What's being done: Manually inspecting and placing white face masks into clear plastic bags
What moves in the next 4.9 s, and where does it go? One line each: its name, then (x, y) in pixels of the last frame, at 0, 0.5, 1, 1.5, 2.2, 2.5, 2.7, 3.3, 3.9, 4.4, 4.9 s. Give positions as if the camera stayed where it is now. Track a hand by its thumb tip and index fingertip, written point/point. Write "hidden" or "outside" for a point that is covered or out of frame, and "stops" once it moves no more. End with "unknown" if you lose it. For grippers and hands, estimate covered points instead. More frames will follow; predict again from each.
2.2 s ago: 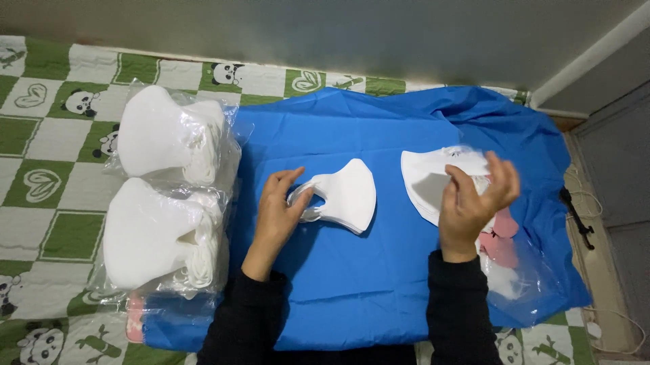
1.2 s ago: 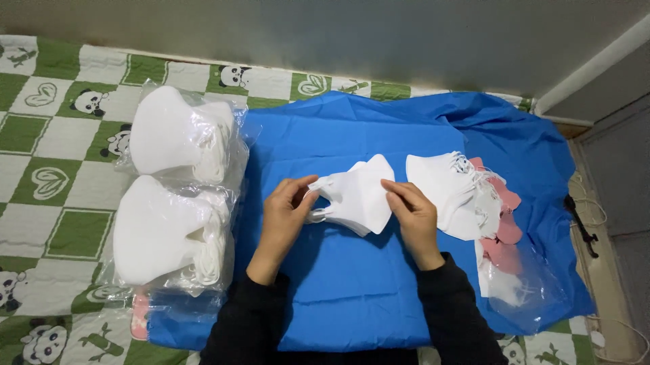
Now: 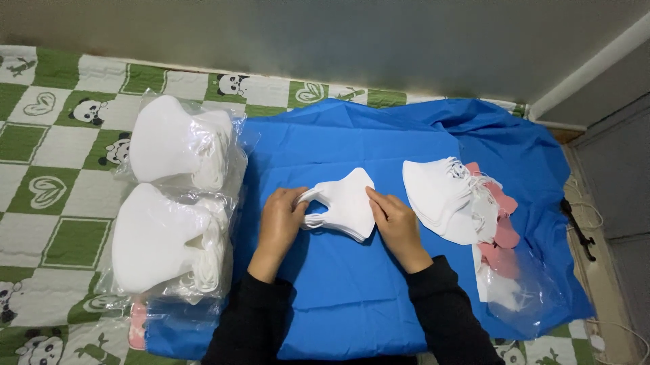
white face mask: (431, 187) (431, 187) (426, 178) (436, 172) (362, 206) (356, 197) (352, 196) stops
left hand: (308, 208)/(308, 191) (316, 206)/(303, 185) (318, 205)/(304, 186) (319, 202)/(305, 181) (342, 225)/(337, 190) (317, 202)/(315, 188) (310, 201)/(311, 186) (305, 208)/(310, 188) (316, 206)/(304, 182) stops
right hand: (372, 200)/(367, 188) (404, 202)/(420, 178) (419, 194)/(425, 179) (437, 185)/(434, 184) (397, 209)/(398, 204) (385, 198)/(383, 188) (381, 196)/(376, 182) (374, 202)/(361, 189) (405, 196)/(421, 176) (419, 192)/(426, 182) (412, 194)/(426, 183)

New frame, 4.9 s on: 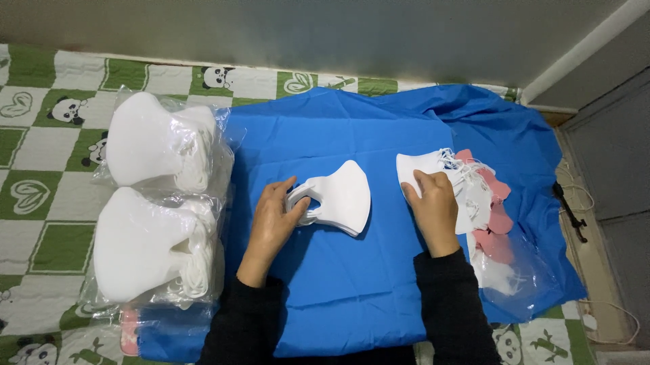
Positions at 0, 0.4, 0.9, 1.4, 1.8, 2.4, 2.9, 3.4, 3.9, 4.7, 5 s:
white face mask: (418, 169) (418, 169) (421, 172) (411, 205) (371, 242) (336, 197) (337, 197) (338, 197) hidden hidden hidden
stack of white face masks: (339, 199) (339, 199) (339, 199) (339, 199) (339, 199) (339, 199) (339, 199) (339, 199) (343, 202) (365, 286) (363, 295)
left hand: (308, 202)/(294, 181) (310, 202)/(295, 181) (311, 203)/(295, 180) (312, 204)/(299, 165) (327, 248)/(341, 196) (296, 203)/(296, 182) (293, 204)/(297, 183) (302, 205)/(294, 182) (330, 183)/(306, 174) (329, 261)/(341, 234) (343, 273)/(336, 232)
right hand: (404, 185)/(418, 173) (404, 186)/(418, 173) (432, 177)/(427, 173) (434, 205)/(428, 215) (407, 233)/(402, 242) (363, 196)/(359, 182) (362, 196)/(354, 183) (369, 192)/(370, 175) (353, 199)/(373, 170) (361, 263)/(367, 214) (358, 274)/(369, 226)

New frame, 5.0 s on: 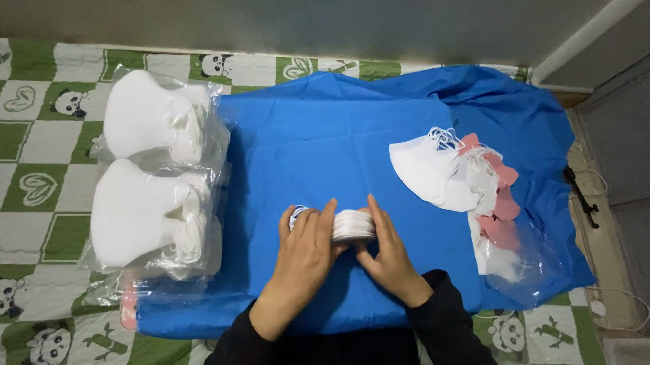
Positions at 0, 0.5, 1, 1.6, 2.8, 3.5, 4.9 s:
stack of white face masks: (345, 225) (345, 229) (344, 227) (347, 234) (348, 240) (341, 225) (347, 222)
left hand: (343, 244)/(335, 201) (344, 247)/(340, 208) (340, 244)/(337, 214) (341, 243)/(341, 218) (340, 258)/(339, 220) (307, 225)/(299, 209) (293, 203)/(288, 196)
right hand: (359, 247)/(368, 198) (344, 263)/(371, 203) (339, 257)/(361, 203) (337, 257)/(365, 208) (358, 251)/(358, 221) (369, 211)/(390, 181) (476, 263)/(483, 260)

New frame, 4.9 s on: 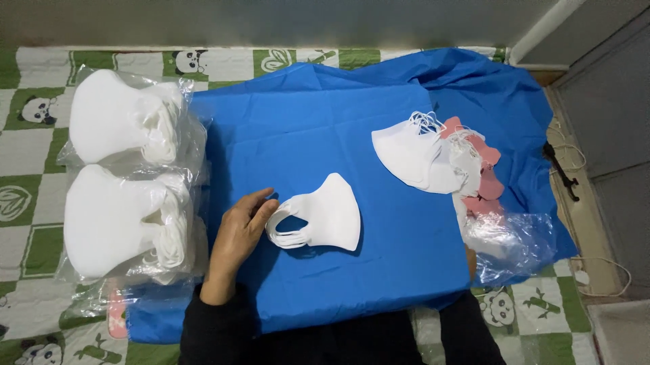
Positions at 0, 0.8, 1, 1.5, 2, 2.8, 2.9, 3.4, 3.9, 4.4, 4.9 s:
stack of white face masks: (325, 215) (325, 215) (325, 215) (325, 215) (325, 215) (325, 215) (325, 215) (325, 215) (313, 211) (312, 212) (300, 223)
clear plastic bag: (511, 246) (548, 214) (539, 171) (414, 235) (321, 144) (258, 119) (273, 118) (289, 111) (295, 125) (291, 128) (290, 128)
left hand: (276, 197)/(271, 190) (267, 195)/(264, 182) (281, 199)/(275, 171) (366, 229)/(375, 211) (268, 169)/(265, 163) (271, 148)/(225, 132) (289, 154)/(227, 129) (289, 160)/(288, 131) (290, 161)/(288, 140) (291, 157)/(295, 141) (294, 168)/(295, 156)
right hand: (466, 245)/(472, 241) (575, 248)/(570, 242) (592, 270)/(580, 261) (485, 251)/(466, 257) (454, 229)/(439, 214) (341, 198)/(352, 151) (318, 181)/(332, 134) (331, 144)/(337, 107) (339, 209)/(360, 166) (339, 213)/(353, 187) (333, 223)/(342, 198)

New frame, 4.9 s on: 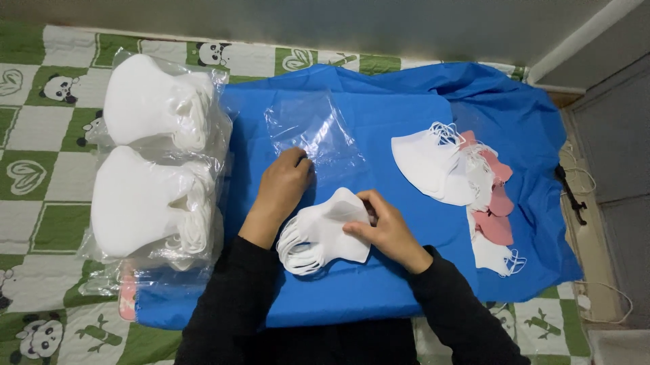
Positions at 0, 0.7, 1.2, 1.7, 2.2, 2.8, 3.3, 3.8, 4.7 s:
stack of white face masks: (329, 229) (324, 194) (321, 201) (325, 199) (331, 190) (335, 185) (335, 181) stops
left hand: (307, 172)/(309, 161) (305, 174)/(305, 172) (304, 171)/(308, 167) (305, 168)/(307, 165) (296, 178)/(304, 175) (298, 186)/(301, 179) (298, 183)/(301, 176) (302, 195)/(316, 187) (297, 182)/(297, 176)
right hand: (343, 229)/(353, 205) (329, 184)/(332, 159) (329, 200)/(325, 172) (330, 196)/(324, 169) (338, 185)/(339, 170) (345, 176)/(347, 168) (331, 199)/(345, 169) (333, 205)/(344, 167) (336, 204)/(318, 180)

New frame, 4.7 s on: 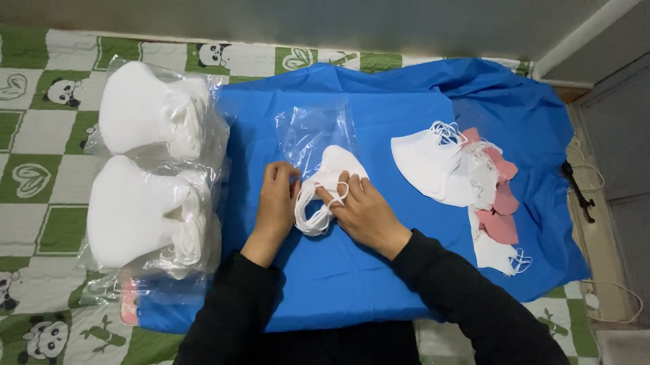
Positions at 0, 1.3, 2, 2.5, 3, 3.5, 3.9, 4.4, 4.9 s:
stack of white face masks: (331, 182) (322, 161) (320, 160) (321, 161) (321, 160) (322, 153) (323, 150) (325, 149) (329, 155)
clear plastic bag: (316, 140) (301, 132) (298, 132) (299, 133) (298, 131) (300, 126) stops
left hand: (298, 182)/(298, 176) (281, 201)/(295, 183) (290, 196)/(288, 196) (286, 191)/(281, 201) (293, 200)/(296, 168) (318, 184)/(304, 150) (314, 186)/(308, 150) (312, 167)/(315, 149) (311, 170)/(317, 150)
right hand: (337, 204)/(318, 180) (307, 176)/(296, 158) (305, 178)/(281, 162) (306, 177)/(282, 160) (312, 174)/(294, 158) (330, 186)/(319, 156) (336, 179)/(322, 156) (331, 187)/(321, 154) (330, 201)/(320, 188)

